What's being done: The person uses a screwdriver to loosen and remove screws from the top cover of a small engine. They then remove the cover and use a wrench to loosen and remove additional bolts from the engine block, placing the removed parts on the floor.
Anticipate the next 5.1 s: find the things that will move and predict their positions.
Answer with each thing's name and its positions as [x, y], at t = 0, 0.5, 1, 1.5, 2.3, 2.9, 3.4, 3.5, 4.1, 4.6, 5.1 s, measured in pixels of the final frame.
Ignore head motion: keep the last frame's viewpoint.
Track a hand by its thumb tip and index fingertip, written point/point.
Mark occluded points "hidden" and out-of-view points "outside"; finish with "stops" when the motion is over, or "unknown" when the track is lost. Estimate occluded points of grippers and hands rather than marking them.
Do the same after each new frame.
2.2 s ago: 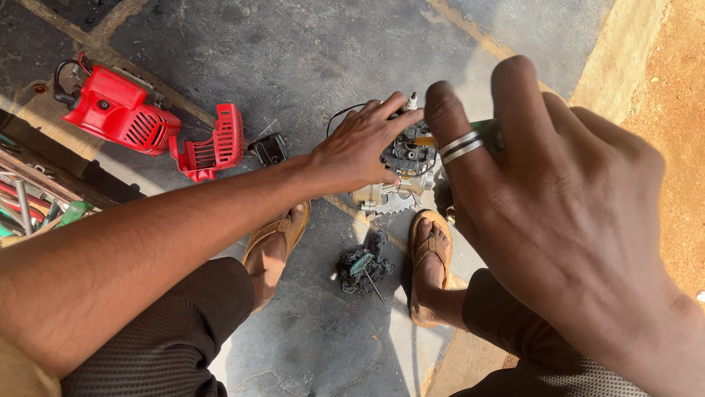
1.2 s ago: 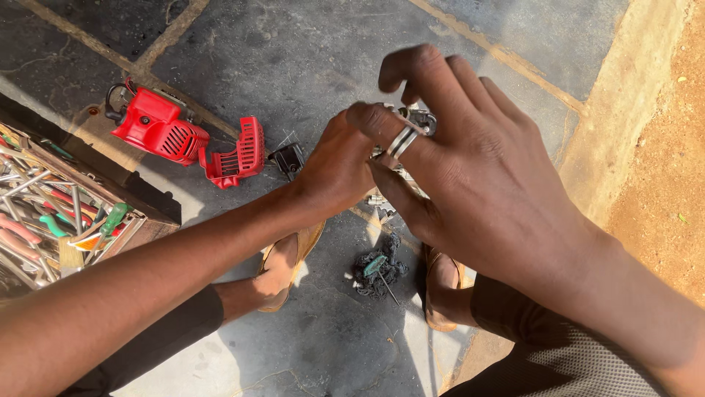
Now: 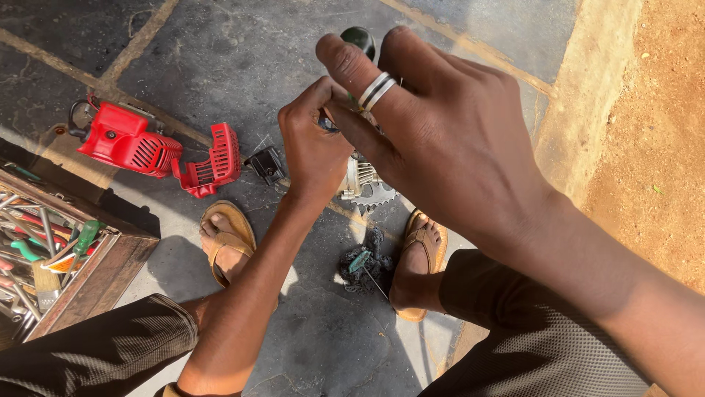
green-handled screwdriver with yellow shaft: [357, 49] [351, 61] [346, 72] [375, 95] [372, 96] [378, 80] [367, 90] [379, 80] [347, 89] [344, 83] [355, 91]
left hand: [371, 109]/[352, 104] [366, 119]/[364, 82] [377, 114]/[345, 116] [374, 127]/[375, 113] [361, 123]/[370, 113] [372, 130]/[379, 118] [384, 126]/[373, 99] [375, 129]/[381, 101] [393, 111]/[361, 101] [397, 110]/[370, 107] [383, 129]/[361, 112]
right hand: [347, 111]/[334, 51] [363, 89]/outside [338, 103]/[344, 39] [369, 114]/[314, 41] [383, 108]/[348, 57] [390, 111]/[325, 64] [373, 116]/[358, 63] [385, 114]/[366, 58] [385, 153]/[378, 114] [368, 138]/[368, 129] [371, 145]/[371, 122]

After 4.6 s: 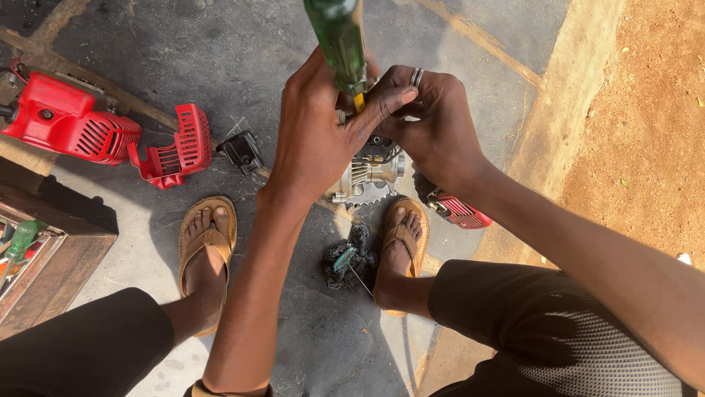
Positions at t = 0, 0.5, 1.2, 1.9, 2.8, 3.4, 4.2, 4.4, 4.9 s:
green-handled screwdriver with yellow shaft: [346, 57] [359, 67] [383, 65] [389, 69] [399, 83] [530, 28] [529, 28] [514, 27] [505, 24]
left hand: [408, 93]/[376, 87] [389, 115]/[365, 93] [398, 118]/[370, 101] [409, 116]/[372, 102] [412, 138]/[373, 88] [379, 187]/[385, 95] [366, 184]/[387, 96] [370, 181]/[387, 94] [382, 188]/[384, 91]
right hand: [367, 122]/[368, 112] [372, 131]/[374, 105] [373, 140]/[368, 103] [373, 139]/[371, 103] [374, 139]/[372, 115] [422, 68]/[433, 56] [438, 60]/[447, 41] [428, 66]/[440, 45] [423, 62]/[435, 43]

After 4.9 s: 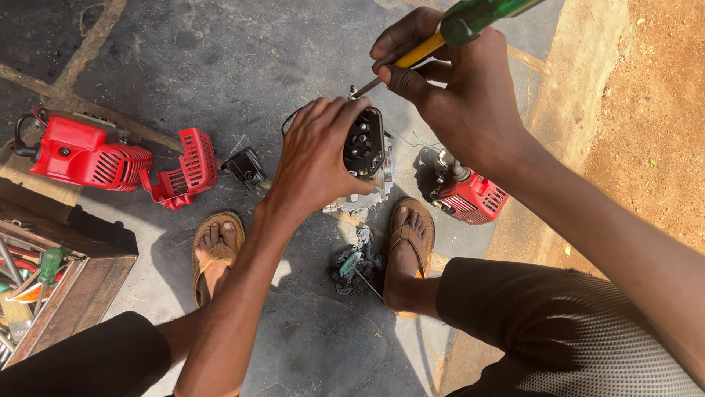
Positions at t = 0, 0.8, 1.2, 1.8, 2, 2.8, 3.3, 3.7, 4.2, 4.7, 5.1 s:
green-handled screwdriver with yellow shaft: [454, 29] [496, 11] [468, 37] [492, 42] [459, 59] [464, 31] [412, 54] [442, 41] [466, 22] [445, 88] [430, 134]
carburetor with black cover: [359, 141] [310, 90] [298, 82] [281, 79] [285, 84] [218, 168] [251, 223] [233, 222] [222, 218] stops
small silver engine block: [361, 176] [361, 176] [361, 176] [361, 176] [361, 176] [361, 176] [361, 176] [361, 176] [361, 176] [336, 149] [339, 143]
left hand: [372, 194]/[365, 100] [332, 120]/[324, 68] [307, 89]/[301, 51] [240, 74]/[281, 53] [256, 82]/[295, 65] [256, 189]/[216, 141] [269, 241]/[251, 200] [244, 230]/[241, 196] [325, 134]/[296, 81] [353, 139]/[329, 115] [304, 121]/[310, 93]
right hand: [381, 72]/[388, 53] [412, 41]/[422, 22] [388, 89]/[394, 71] [387, 72]/[384, 64] [365, 94]/[362, 85] [356, 33]/[351, 23] [344, 101]/[338, 84] [372, 86]/[371, 61] [410, 42]/outside [419, 57]/[440, 39] [414, 118]/[426, 127]

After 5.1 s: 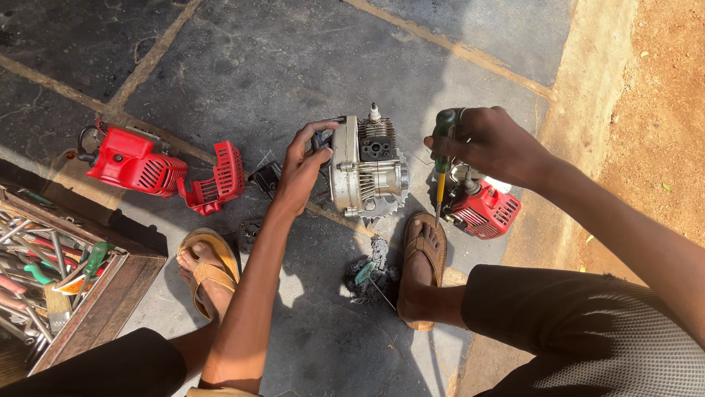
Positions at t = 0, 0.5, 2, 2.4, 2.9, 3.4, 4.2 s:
green-handled screwdriver with yellow shaft: [443, 160] [407, 235] hidden hidden [335, 258] stops
small silver engine block: [366, 165] [367, 172] [364, 184] [362, 183] [369, 171] stops
teal T-handle wrench: [367, 276] [367, 276] hidden [365, 291] [423, 159] [378, 112] [369, 106]
left hand: [332, 152]/[338, 128] [334, 163]/[338, 141] [378, 199]/[350, 155] [370, 195]/[332, 142] [358, 184]/[351, 120] [360, 191]/[355, 126] [364, 199]/[358, 135]
right hand: [429, 148]/[439, 156] [411, 242]/[412, 237] [372, 278]/[355, 273] [380, 292]/[378, 283] [417, 169]/[410, 152] [376, 128]/[366, 104] [376, 129]/[362, 108]

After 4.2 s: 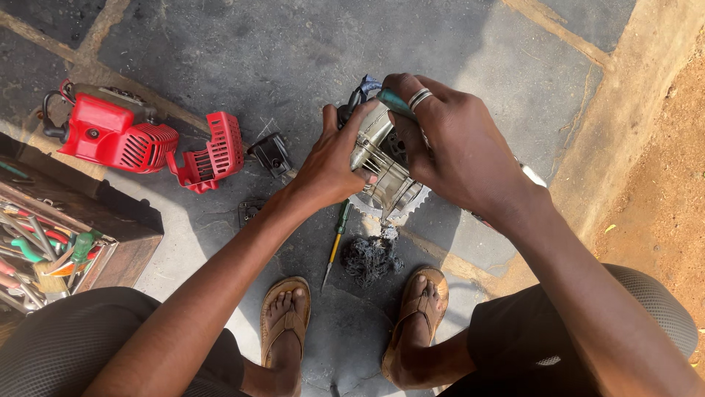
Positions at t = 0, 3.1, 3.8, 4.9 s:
small silver engine block: [383, 163] [386, 159] [414, 126] [394, 108]
teal T-handle wrench: [397, 106] [350, 136] [351, 114] hidden
left hand: [372, 182]/[371, 104] [383, 170]/[365, 94] [369, 148]/[359, 101] [368, 136]/[366, 88]
right hand: [399, 121]/[384, 92] [421, 141]/[404, 132] [349, 124]/[352, 75] [363, 106]/[367, 59]

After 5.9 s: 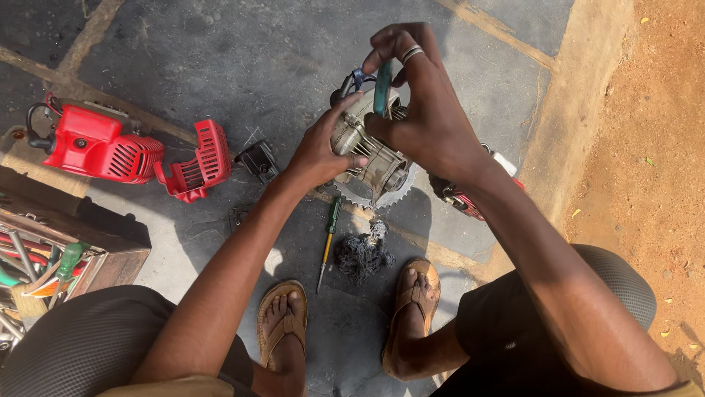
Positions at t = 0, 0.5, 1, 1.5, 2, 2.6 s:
small silver engine block: [372, 148] [376, 148] [362, 147] [374, 149] [373, 148] [388, 148]
teal T-handle wrench: [383, 90] [378, 107] [373, 97] [376, 81] [392, 105] [383, 90]
right hand: [374, 124]/[368, 63] [386, 113]/[360, 85] [346, 130]/[362, 90] [405, 98]/[375, 69] [373, 115]/[386, 77] [389, 86]/[382, 59]

